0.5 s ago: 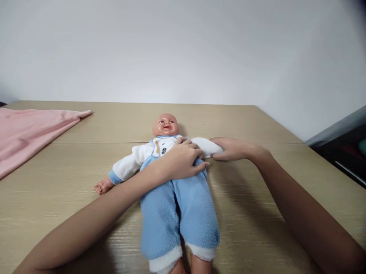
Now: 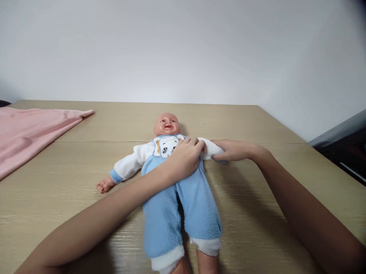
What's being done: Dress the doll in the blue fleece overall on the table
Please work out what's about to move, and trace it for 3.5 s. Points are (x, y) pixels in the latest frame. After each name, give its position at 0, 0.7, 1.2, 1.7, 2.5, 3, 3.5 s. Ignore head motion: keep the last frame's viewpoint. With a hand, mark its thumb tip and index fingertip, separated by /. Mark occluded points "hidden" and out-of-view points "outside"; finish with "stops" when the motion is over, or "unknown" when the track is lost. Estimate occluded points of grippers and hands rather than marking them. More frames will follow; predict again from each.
baby doll in white top: (173, 169) (174, 168) (178, 166) (181, 157) (164, 156) (156, 156) (156, 155)
blue fleece overall: (178, 190) (179, 190) (181, 188) (185, 188) (172, 190) (151, 187) (151, 185)
left hand: (196, 155)/(204, 152) (203, 158)/(207, 140) (199, 138)/(197, 136) (172, 119)/(175, 123) unknown
right hand: (214, 159)/(208, 154) (221, 146)/(203, 147) (207, 150)/(200, 152) (208, 160)/(201, 156) (190, 169)/(193, 154) (178, 152)/(182, 151) (173, 146)/(172, 142)

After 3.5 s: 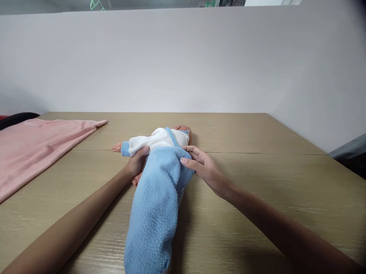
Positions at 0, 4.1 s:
baby doll in white top: (162, 164) (177, 163)
blue fleece overall: (157, 196) (174, 198)
left hand: (149, 145)/(154, 137) (168, 146)/(169, 136)
right hand: (179, 158)/(178, 153) (199, 151)/(179, 165)

